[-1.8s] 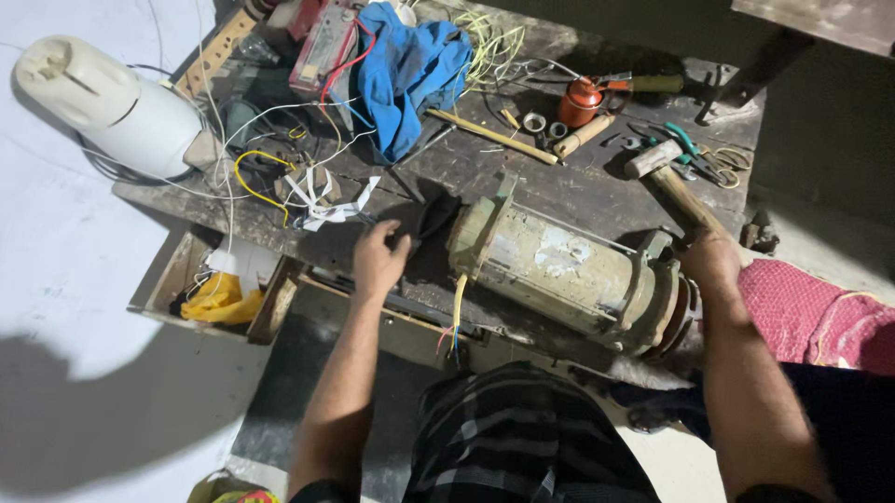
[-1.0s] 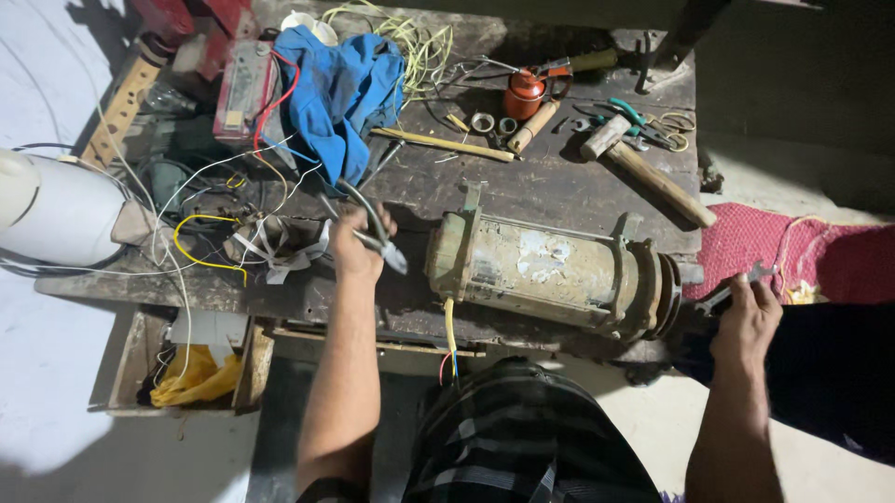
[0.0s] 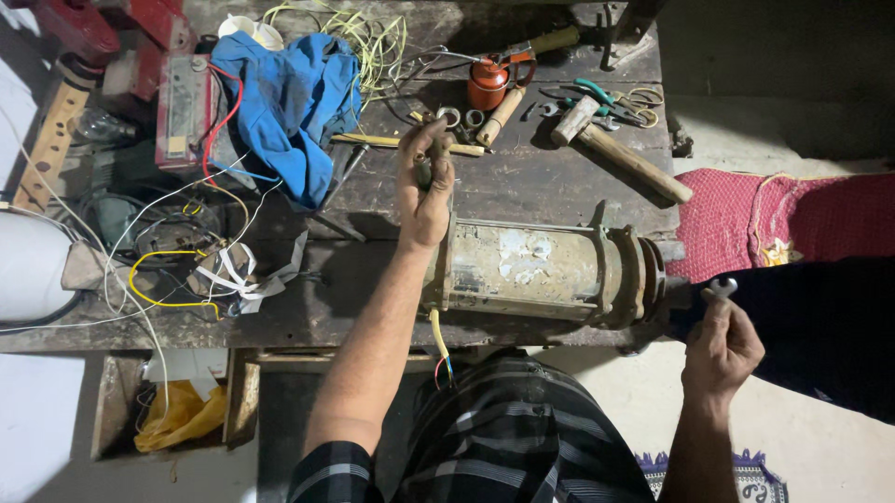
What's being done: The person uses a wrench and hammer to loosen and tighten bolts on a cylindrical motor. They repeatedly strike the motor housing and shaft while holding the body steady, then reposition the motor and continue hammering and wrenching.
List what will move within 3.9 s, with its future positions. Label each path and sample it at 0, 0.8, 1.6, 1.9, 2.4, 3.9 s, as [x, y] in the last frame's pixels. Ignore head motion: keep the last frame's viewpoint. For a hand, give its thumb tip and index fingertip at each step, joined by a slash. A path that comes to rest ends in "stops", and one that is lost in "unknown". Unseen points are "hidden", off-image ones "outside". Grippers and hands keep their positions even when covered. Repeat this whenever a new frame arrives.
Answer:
dark-handled pliers: [425, 168] [430, 153] [434, 148] [431, 147] [432, 143] [427, 148]
steel open-ended wrench: [717, 296] [642, 267] [637, 212] [607, 184] [642, 212] [610, 184]
left hand: [448, 164]/[439, 128] [451, 155]/[431, 113] stops
right hand: [724, 304]/[706, 296] [653, 264]/[664, 258] [632, 202]/[645, 187] [601, 170]/[616, 143] [640, 201]/[662, 193] [616, 160]/[630, 165]

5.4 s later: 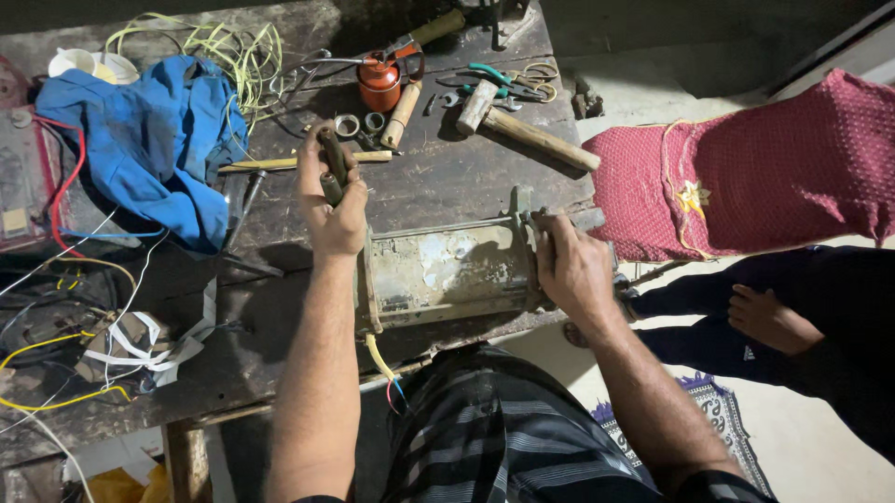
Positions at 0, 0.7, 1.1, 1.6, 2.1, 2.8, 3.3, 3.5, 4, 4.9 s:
steel open-ended wrench: [537, 231] [528, 186] [552, 176] [544, 228] [539, 224] [537, 180] [541, 215] [543, 215] [541, 213] [539, 199]
right hand: [542, 229]/[543, 219] [521, 136]/[516, 127] [562, 131]/[563, 128] [556, 230]/[560, 216] [545, 234]/[542, 224] [538, 113]/[542, 104] [555, 167]/[564, 164] [553, 176]/[564, 171] [555, 178]/[554, 169] [553, 138]/[542, 145]

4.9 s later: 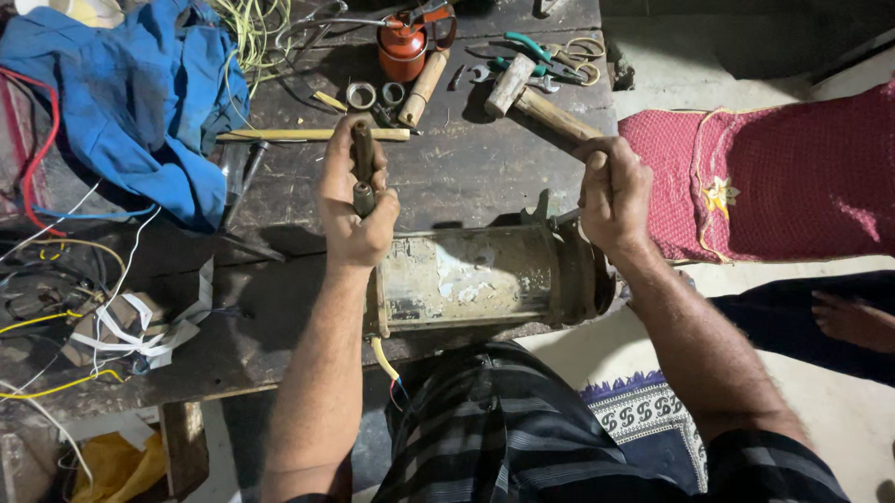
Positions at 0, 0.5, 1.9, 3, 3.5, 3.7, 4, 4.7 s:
cylindrical beige motor: [484, 278] [484, 278] [484, 278] [477, 287] [473, 288] [470, 246] [471, 248] [447, 307]
wooden-handled hammer: [551, 117] [551, 117] [551, 117] [551, 117] [551, 117] [551, 117] [551, 117] [507, 73]
dark-handled pliers: [364, 170] [358, 173] [247, 330] stops
left hand: [385, 192]/[363, 116] [379, 194]/[355, 123] [318, 307]/[301, 277] [312, 268]/[327, 249] [313, 283]/[319, 269] [309, 257]/[319, 251] [310, 251]/[318, 243] [365, 342]/[330, 314]
right hand: [599, 149]/[583, 154] [582, 121]/[571, 129] [625, 234]/[607, 227] [626, 262]/[596, 242] [611, 224]/[583, 214] [603, 195]/[577, 190] [632, 188]/[604, 186] [560, 90]/[551, 45]

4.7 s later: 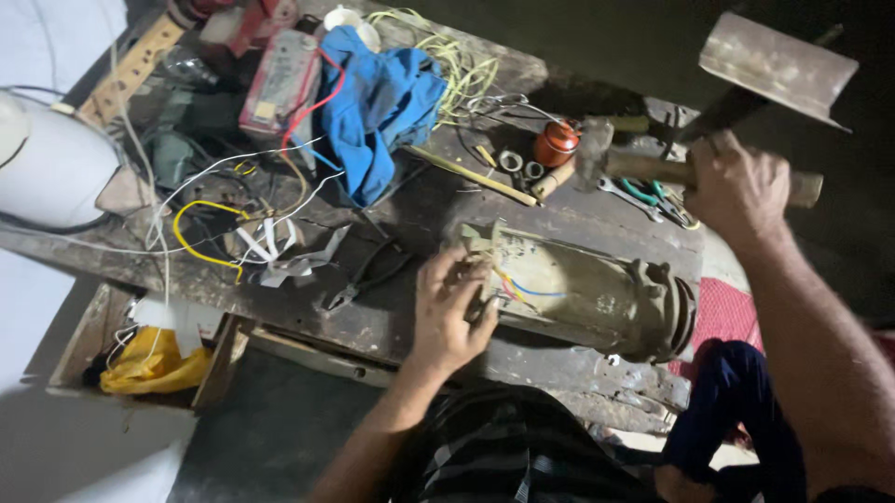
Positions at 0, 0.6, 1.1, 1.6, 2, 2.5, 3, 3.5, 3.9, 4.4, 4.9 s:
cylindrical beige motor: [576, 293] [560, 290] [558, 288] [555, 288] [556, 285] [563, 297] [547, 296] [544, 292] [547, 293] [545, 294] [541, 301]
wooden-handled hammer: [657, 168] [445, 168] [471, 175] [458, 146] [668, 175] [725, 395] [690, 339] [693, 379] [768, 455] [732, 412] [707, 352]
left hand: [493, 300]/[482, 266] [535, 339]/[527, 330] [531, 337]/[522, 329] [526, 339]/[519, 329] [517, 351]/[516, 337] [472, 289]/[466, 271] [502, 300]/[489, 265] [508, 289]/[490, 268] [508, 289]/[493, 265] [504, 293]/[491, 270] [507, 289]/[489, 274]
right hand: [694, 194]/[700, 161] [478, 147]/[473, 135] [474, 158]/[487, 143] [489, 156]/[487, 137] [655, 220]/[696, 218] [682, 404]/[710, 408] [675, 368]/[706, 367] [712, 385]/[725, 388] [778, 413]/[781, 411] [720, 408]/[740, 416] [700, 383]/[723, 381]

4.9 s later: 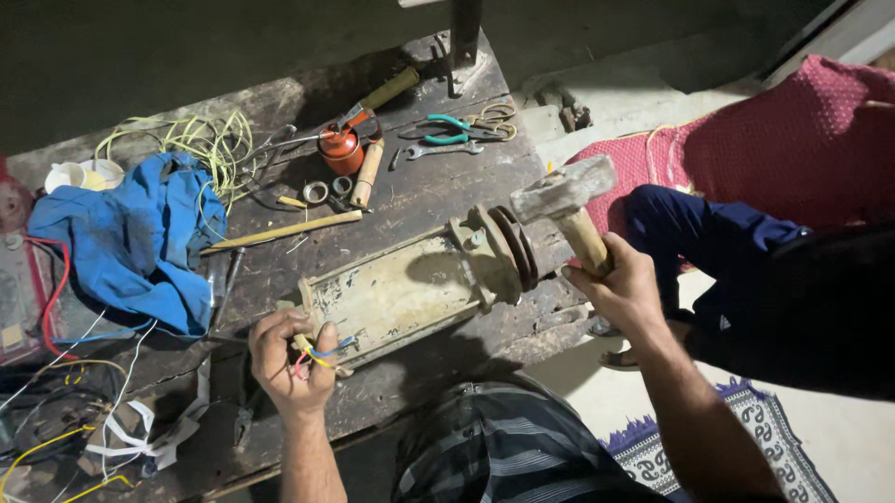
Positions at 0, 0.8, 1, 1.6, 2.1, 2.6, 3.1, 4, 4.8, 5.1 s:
wooden-handled hammer: [579, 226] [575, 206] [564, 205] [568, 227] [578, 245] stops
dark-handled pliers: [249, 405] [249, 405] [249, 405] [249, 405] [256, 370] [189, 373] [235, 267] [231, 216] [240, 213] [240, 215]
steel open-ended wrench: hidden hidden hidden hidden hidden hidden hidden hidden [517, 197] [489, 185]
left hand: [331, 326]/[306, 326] [327, 319]/[302, 328] [326, 325]/[300, 326] [267, 392]/[255, 387] [279, 373]/[246, 352] [162, 366]/[154, 351] [192, 218]/[210, 181] [254, 203]/[238, 169] [279, 214]/[234, 172] [275, 221]/[234, 173]
right hand: [568, 268]/[585, 252] [578, 225]/[589, 213] [579, 229]/[596, 212] [561, 225]/[568, 220] [530, 272]/[550, 262] [521, 268]/[539, 248] [517, 269]/[543, 254] [553, 257]/[541, 253] [510, 190]/[524, 180] [476, 173]/[494, 132]

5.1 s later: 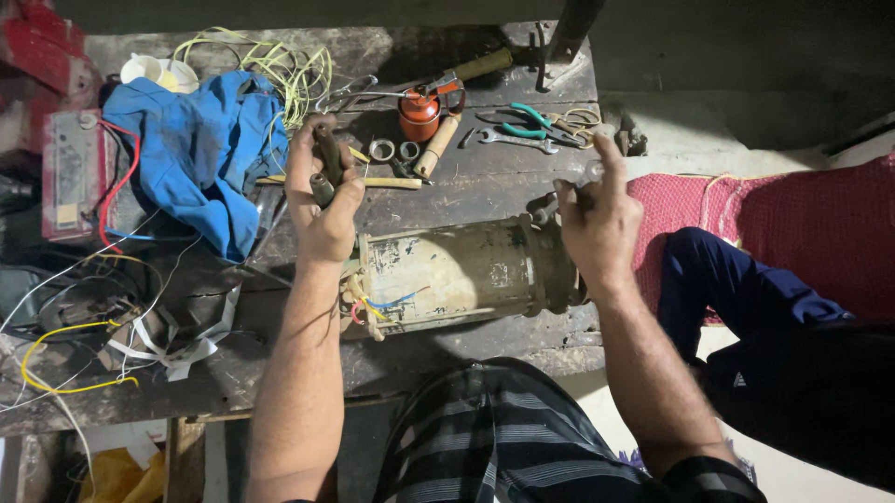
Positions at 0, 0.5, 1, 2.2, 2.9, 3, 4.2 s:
steel open-ended wrench: [573, 200] [542, 190] [533, 183] [542, 194] [533, 189] [535, 189] [546, 196]
right hand: [562, 183]/[597, 147] [541, 160]/[553, 136] [531, 142]/[543, 131] [549, 131]/[546, 137] [521, 122]/[512, 127] [521, 121]/[511, 127] [552, 133]/[543, 139]

